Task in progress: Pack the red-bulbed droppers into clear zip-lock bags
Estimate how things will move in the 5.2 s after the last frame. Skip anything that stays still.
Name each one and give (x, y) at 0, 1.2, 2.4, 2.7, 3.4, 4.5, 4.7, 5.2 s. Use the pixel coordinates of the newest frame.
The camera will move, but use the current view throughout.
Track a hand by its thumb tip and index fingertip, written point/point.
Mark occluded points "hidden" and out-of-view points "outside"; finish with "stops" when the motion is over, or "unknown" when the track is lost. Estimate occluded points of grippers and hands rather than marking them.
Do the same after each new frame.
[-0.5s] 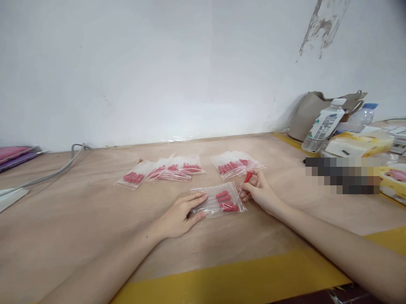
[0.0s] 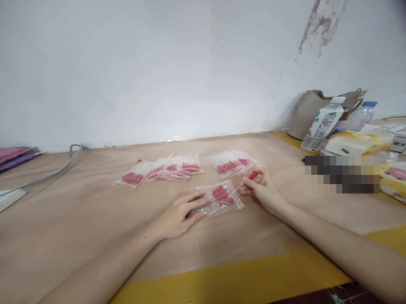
red-bulbed dropper: (246, 182) (232, 197) hidden hidden hidden hidden hidden hidden
zip-lock bag of droppers: (216, 199) (216, 199) (217, 199) (218, 195) (223, 164) (200, 165) (209, 166) (211, 167)
pile of bagged droppers: (146, 172) (146, 172) (146, 172) (146, 172) (146, 172) (127, 175) stops
left hand: (203, 213)/(212, 199) (203, 212)/(211, 201) (202, 210)/(209, 194) (199, 204)/(203, 189) (198, 198)/(200, 182) (181, 184)/(179, 167) (199, 186)/(203, 171) (192, 181)/(189, 184)
right hand: (242, 179)/(255, 172) (235, 198)/(239, 197) (237, 191)/(225, 190) (235, 186)/(234, 187) (231, 167)/(228, 164) (204, 162)/(211, 153) (216, 172)/(215, 161) (222, 176)/(216, 168)

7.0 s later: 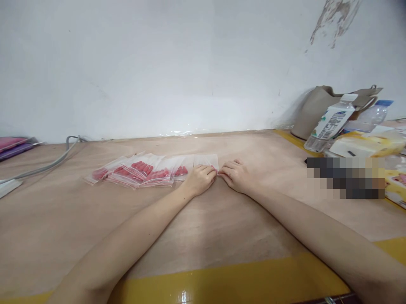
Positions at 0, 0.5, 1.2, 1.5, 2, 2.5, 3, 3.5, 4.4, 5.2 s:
zip-lock bag of droppers: (206, 165) (207, 165) (209, 167) (209, 167) (247, 159) (249, 160) (249, 160) (249, 160) (249, 160) hidden
zip-lock bag of droppers: (183, 166) (183, 166) (183, 166) (184, 164) (191, 165) (201, 166) (201, 166) (202, 166) (206, 167) (242, 160)
zip-lock bag of droppers: hidden hidden hidden hidden hidden (163, 171) (163, 171) (163, 171) (163, 171) (171, 173)
left hand: (216, 174)/(216, 176) (215, 174)/(212, 175) (199, 176)/(195, 179) (201, 184)/(194, 168) (196, 176)/(199, 176) (202, 182)/(207, 174) (208, 178)/(211, 174) (210, 175)/(211, 178) (203, 179)/(200, 175) (181, 188)/(177, 173)
right hand: (219, 173)/(220, 175) (221, 173)/(222, 176) (224, 175)/(224, 176) (208, 186)/(200, 174) (232, 176)/(234, 166) (217, 175)/(214, 177) (216, 173)/(218, 178) (217, 175)/(218, 179) (219, 175)/(217, 171) (247, 171)/(248, 164)

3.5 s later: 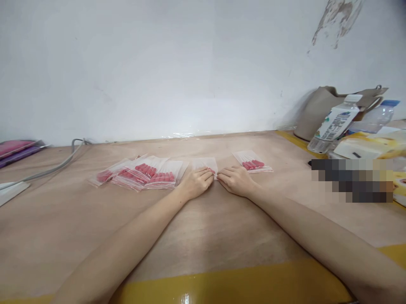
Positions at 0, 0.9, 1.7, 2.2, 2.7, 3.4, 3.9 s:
zip-lock bag of droppers: (204, 168) (208, 169) (244, 162) stops
zip-lock bag of droppers: (166, 173) (166, 173) (174, 175) (201, 172) (199, 171) (202, 169) (201, 168)
left hand: (212, 177)/(213, 180) (205, 181)/(202, 177) (183, 190)/(179, 175) (210, 181)/(210, 167) (201, 184)/(203, 173) (212, 179)/(215, 179) (213, 179)/(213, 181)
right hand: (219, 177)/(220, 180) (222, 177)/(219, 173) (249, 173)/(250, 166) (210, 185)/(209, 177) (215, 179)/(215, 181) stops

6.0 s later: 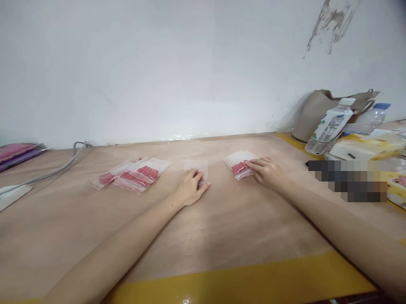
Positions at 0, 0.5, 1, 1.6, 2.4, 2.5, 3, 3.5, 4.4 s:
zip-lock bag of droppers: (196, 173) (201, 172) (199, 171) (199, 170) (201, 170) (200, 171) (201, 172) (201, 172) (235, 164)
zip-lock bag of droppers: (151, 170) (151, 170) (151, 170) (151, 170) (151, 170) (151, 170) (151, 170) (151, 170) (181, 172)
left hand: (210, 184)/(206, 178) (196, 191)/(202, 177) (196, 183)/(201, 179) (208, 183)/(211, 179) (207, 178)/(207, 182) (204, 179)/(204, 182) (192, 182)/(189, 184) (195, 186)/(193, 182) (191, 179)/(195, 175)
right hand: (253, 169)/(245, 163) (216, 184)/(213, 180) (220, 181)/(210, 175) (214, 177)/(215, 179) (216, 178)/(215, 180) (216, 178)/(216, 179) (216, 178)/(217, 180) (212, 180)/(206, 174) (240, 173)/(239, 168)

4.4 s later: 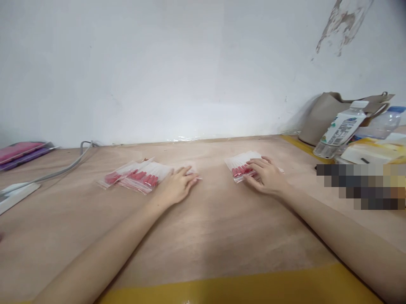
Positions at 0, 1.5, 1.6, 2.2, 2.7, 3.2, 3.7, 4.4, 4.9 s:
zip-lock bag of droppers: (187, 173) (202, 175) (202, 175) (204, 175) (204, 175) (208, 176) (245, 165) stops
zip-lock bag of droppers: hidden (152, 176) (152, 176) (152, 176) (152, 176) (152, 176) (157, 173) (202, 176) (205, 176)
left hand: (196, 180)/(199, 176) (214, 185)/(216, 187) (215, 184)/(215, 188) (199, 185)/(198, 188) (195, 185)/(189, 189) (196, 189)/(193, 178) (170, 178)/(158, 176) (202, 193)/(205, 178) (203, 192)/(196, 177)
right hand: (246, 176)/(245, 170) (218, 185)/(219, 186) (219, 184)/(220, 187) (220, 182)/(221, 185) (221, 181)/(222, 185) (221, 180)/(216, 181) (266, 168)/(260, 165) (214, 190)/(210, 184) (222, 184)/(217, 185)

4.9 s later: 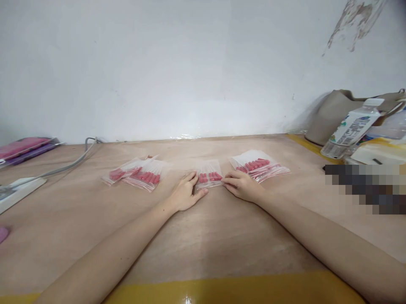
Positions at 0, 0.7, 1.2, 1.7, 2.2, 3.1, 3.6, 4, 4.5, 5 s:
zip-lock bag of droppers: (209, 174) (207, 172) (208, 172) (206, 174) (206, 174) (243, 164) stops
zip-lock bag of droppers: (150, 174) (150, 174) (150, 174) (150, 174) (150, 174) (170, 172) (208, 172) stops
left hand: (206, 191)/(199, 175) (217, 183)/(221, 183) (219, 183)/(217, 185) (199, 185)/(198, 187) (198, 187)/(199, 184) (182, 186)/(181, 172) (206, 190)/(208, 178) (201, 192)/(207, 184) (208, 188)/(213, 177) (215, 182)/(216, 185)
right hand: (225, 183)/(220, 184) (222, 181)/(223, 183) (221, 182)/(223, 185) (222, 182)/(223, 184) (219, 182)/(214, 179) (238, 178)/(237, 172) (220, 184)/(218, 183) (225, 181)/(216, 180) (221, 179)/(221, 182) (219, 181)/(220, 182)

